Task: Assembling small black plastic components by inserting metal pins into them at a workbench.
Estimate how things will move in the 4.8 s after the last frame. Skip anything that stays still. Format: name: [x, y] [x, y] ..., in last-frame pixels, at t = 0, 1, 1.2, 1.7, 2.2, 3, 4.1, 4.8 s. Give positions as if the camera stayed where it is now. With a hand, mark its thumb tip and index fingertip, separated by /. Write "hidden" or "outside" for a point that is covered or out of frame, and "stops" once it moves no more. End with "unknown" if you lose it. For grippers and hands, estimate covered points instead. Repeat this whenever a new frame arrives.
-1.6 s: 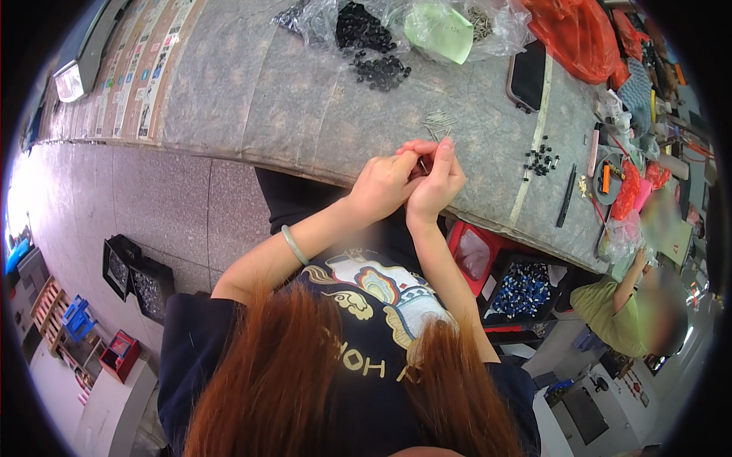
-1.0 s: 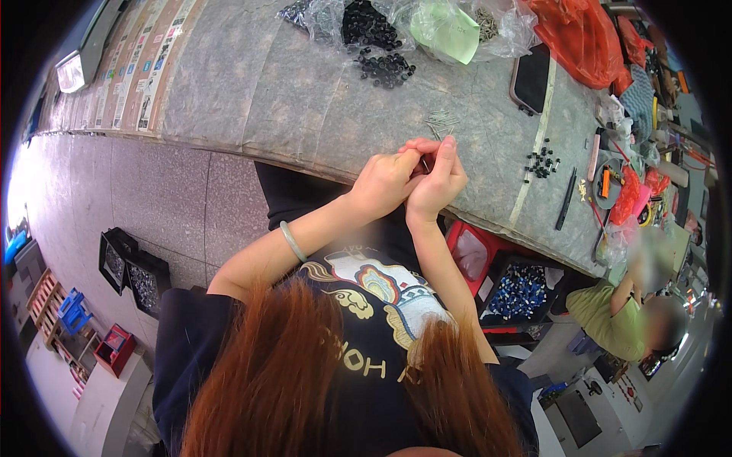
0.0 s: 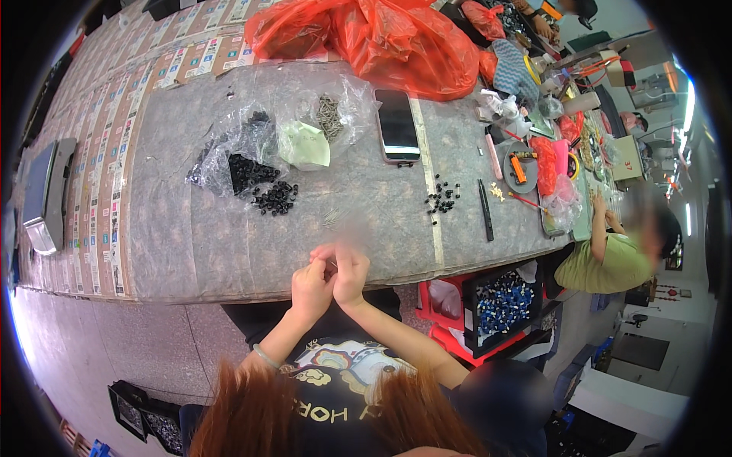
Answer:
pin assembly with two black end caps: hidden hidden hidden [352, 268] [341, 278] [336, 284] [339, 294] [345, 282]
left hand: [339, 270]/[329, 265] [332, 300]/[339, 292] [347, 287]/[358, 289] [341, 304]/[349, 300] [325, 295]/[332, 295] [344, 287]/[343, 273] unknown
right hand: [342, 242]/[323, 258] [337, 301]/[328, 298] [347, 300]/[334, 292] [365, 263]/[354, 260] [347, 271]/[345, 265] [343, 284]/[344, 283] [343, 293]/[345, 292] [357, 283]/[353, 280]

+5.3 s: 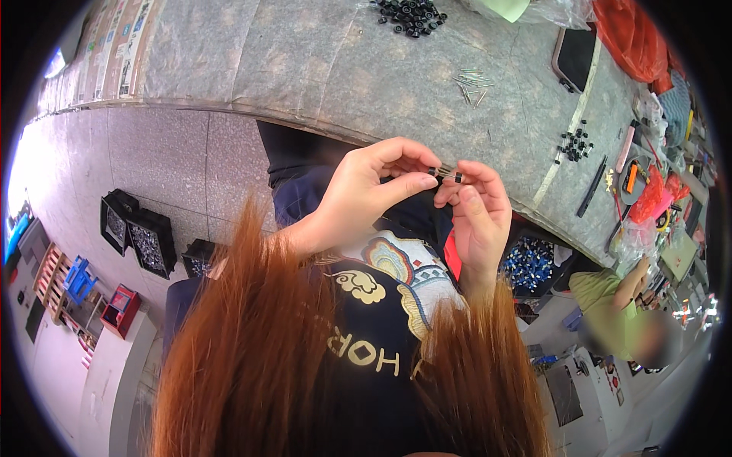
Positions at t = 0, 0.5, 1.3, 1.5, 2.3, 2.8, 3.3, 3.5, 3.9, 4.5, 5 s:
pin assembly with two black end caps: [446, 174] [456, 191] [462, 199] [454, 198] [451, 195] [556, 158] hidden hidden hidden hidden hidden
left hand: [429, 180]/[432, 162] [434, 204]/[445, 177] [438, 208]/[444, 188] [433, 200]/[442, 182] [431, 183]/[443, 178] [405, 156]/[412, 147] [397, 113]/[402, 107] [383, 86]/[386, 77] [399, 34]/[396, 23] [410, 104]/[414, 98] [409, 115]/[410, 101]
right hand: [467, 189]/[462, 161] [464, 203]/[466, 177] [469, 205]/[469, 188] [461, 203]/[462, 190] [451, 205]/[465, 193] [545, 159]/[561, 161] [486, 109]/[494, 109] [484, 95]/[492, 97] [486, 99]/[492, 101] stops

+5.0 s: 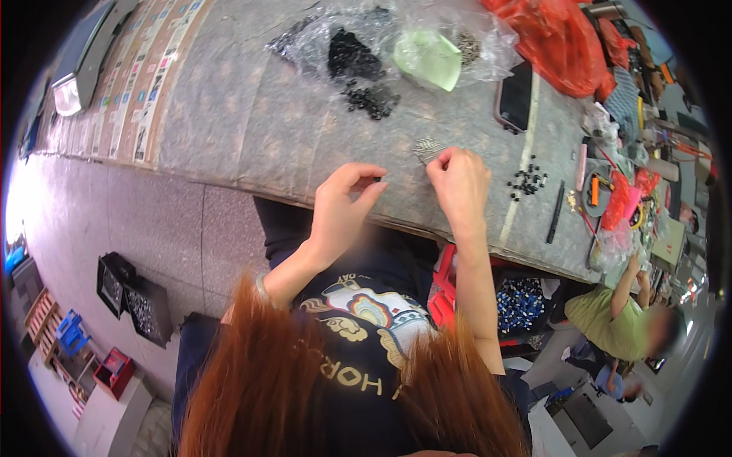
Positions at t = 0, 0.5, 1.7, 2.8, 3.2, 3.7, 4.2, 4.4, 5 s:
small black plastic cap: [377, 179] [394, 178] [410, 183] hidden hidden hidden [435, 208] [433, 207] [428, 208]
thin metal pins: hidden [458, 160] [416, 183] [383, 162] [398, 169] [418, 179] [438, 190] [435, 190] [434, 195]
small black plastic cap: hidden hidden hidden [415, 108] [436, 131] [462, 162] [445, 178] [440, 180] [437, 185]
left hand: [381, 185]/[381, 174] [397, 185]/[394, 174] [408, 188]/[410, 174] [378, 171]/[379, 167] [383, 174]/[385, 171] [419, 182]/[417, 184] [432, 197]/[431, 203] stops
right hand: [444, 162]/[447, 163] [452, 153]/[455, 151] [424, 184]/[425, 180] [420, 112]/[419, 107] [534, 96]/[536, 93] [467, 168]/[464, 150] [450, 184]/[438, 171] [445, 185]/[435, 172] [441, 189]/[432, 178]

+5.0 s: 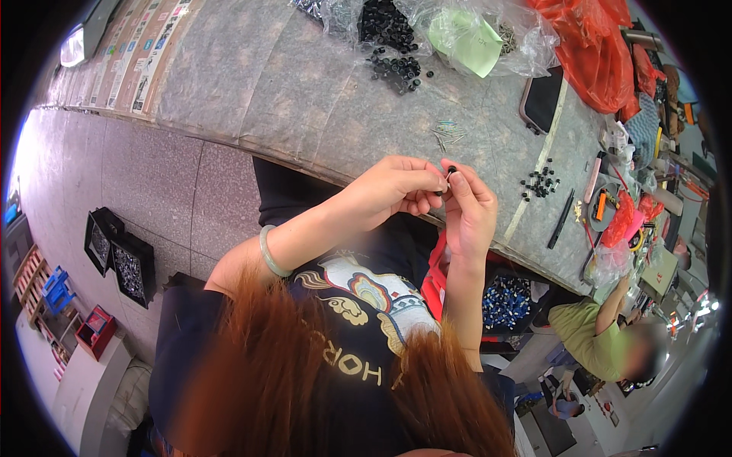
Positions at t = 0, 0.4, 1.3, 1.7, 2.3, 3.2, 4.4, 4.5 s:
small black plastic cap: [439, 193] [438, 193] [425, 186] [423, 187] [420, 188] hidden hidden hidden
thin metal pins: [447, 181] [445, 179] [434, 172] [429, 175] [424, 180] hidden hidden hidden
small black plastic cap: [452, 170] [449, 169] [439, 165] [434, 169] [427, 172] hidden hidden hidden
left hand: [441, 178]/[440, 187] [440, 177]/[439, 186] [428, 173]/[430, 179] [426, 175]/[428, 183] [422, 177]/[423, 187] [402, 165]/[405, 171] [406, 166]/[415, 171] [412, 168]/[420, 173]
right hand: [455, 175]/[447, 162] [454, 176]/[444, 162] [424, 189]/[439, 160] [427, 190]/[441, 167] [414, 191]/[430, 167] [398, 186]/[415, 166] [405, 182]/[423, 172] [410, 183]/[430, 168]

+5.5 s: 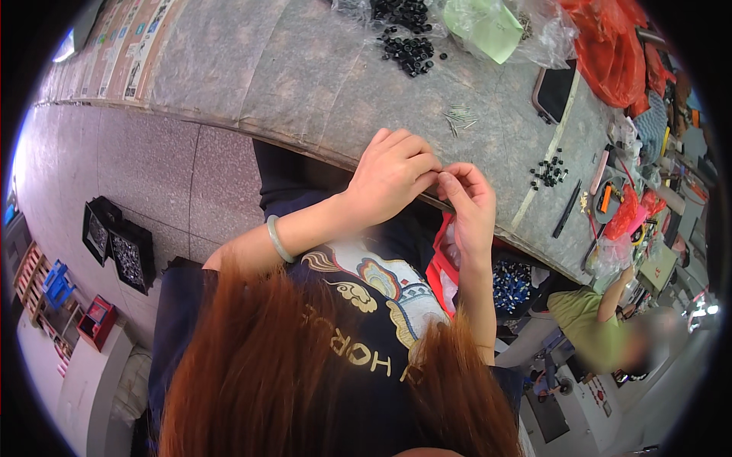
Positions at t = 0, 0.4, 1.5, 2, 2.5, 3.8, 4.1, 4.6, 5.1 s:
small black plastic cap: hidden [424, 168] [427, 179] [426, 181] hidden [438, 207] [436, 206] [428, 189] [427, 187]
thin metal pins: hidden hidden hidden hidden hidden [449, 208] [448, 211] [433, 194] hidden
left hand: [433, 175]/[434, 168] [413, 170]/[416, 147] [438, 183]/[440, 171] [435, 183]/[436, 173] [435, 185]/[436, 176] [431, 216]/[438, 203] [428, 215]/[440, 202] [409, 197]/[411, 190] [434, 208]/[414, 220]
right hand: [446, 174]/[445, 169] [437, 175]/[434, 172] [438, 188]/[432, 184] [435, 195]/[430, 190] [435, 195]/[431, 190] [474, 205]/[463, 202] [470, 214]/[464, 209] [444, 200]/[438, 191] [436, 192]/[434, 192]

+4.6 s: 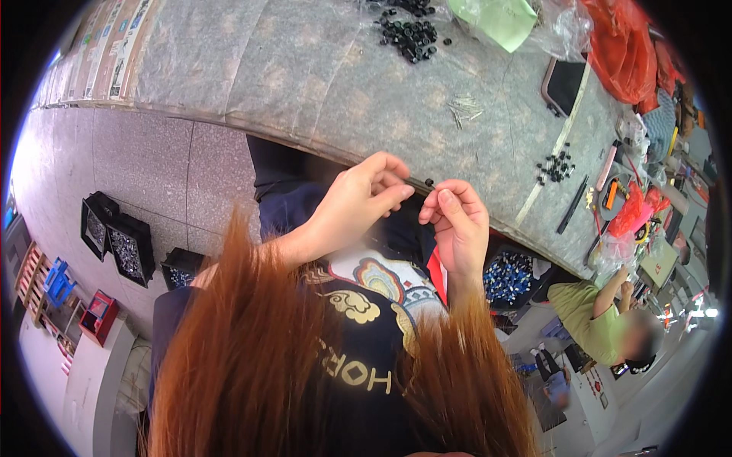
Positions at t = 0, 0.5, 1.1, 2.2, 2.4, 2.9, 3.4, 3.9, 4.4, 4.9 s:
small black plastic cap: [429, 182] [427, 178] [428, 185] [427, 183] [431, 178] [448, 188] [451, 199] [456, 213] hidden hidden
thin metal pins: [435, 187] hidden hidden hidden hidden [460, 193] [460, 204] [466, 215] hidden hidden
small black plastic cap: hidden hidden hidden hidden hidden [472, 198] [469, 208] [475, 214] hidden hidden
left hand: [408, 191]/[411, 182] [435, 202]/[413, 213] [443, 190]/[419, 224] [436, 195]/[417, 220] [434, 195]/[413, 219] [441, 197]/[446, 183] [442, 207]/[447, 190] [454, 224]/[453, 212] [412, 172]/[414, 168] [400, 158]/[402, 155]
right hand: [446, 194]/[439, 184] [438, 185]/[436, 184] [438, 195]/[436, 192] [434, 195]/[432, 192] [447, 188]/[441, 183] [489, 195]/[473, 187] [462, 218]/[469, 193] [482, 222]/[472, 201] [422, 179]/[437, 158] [411, 167]/[412, 145]

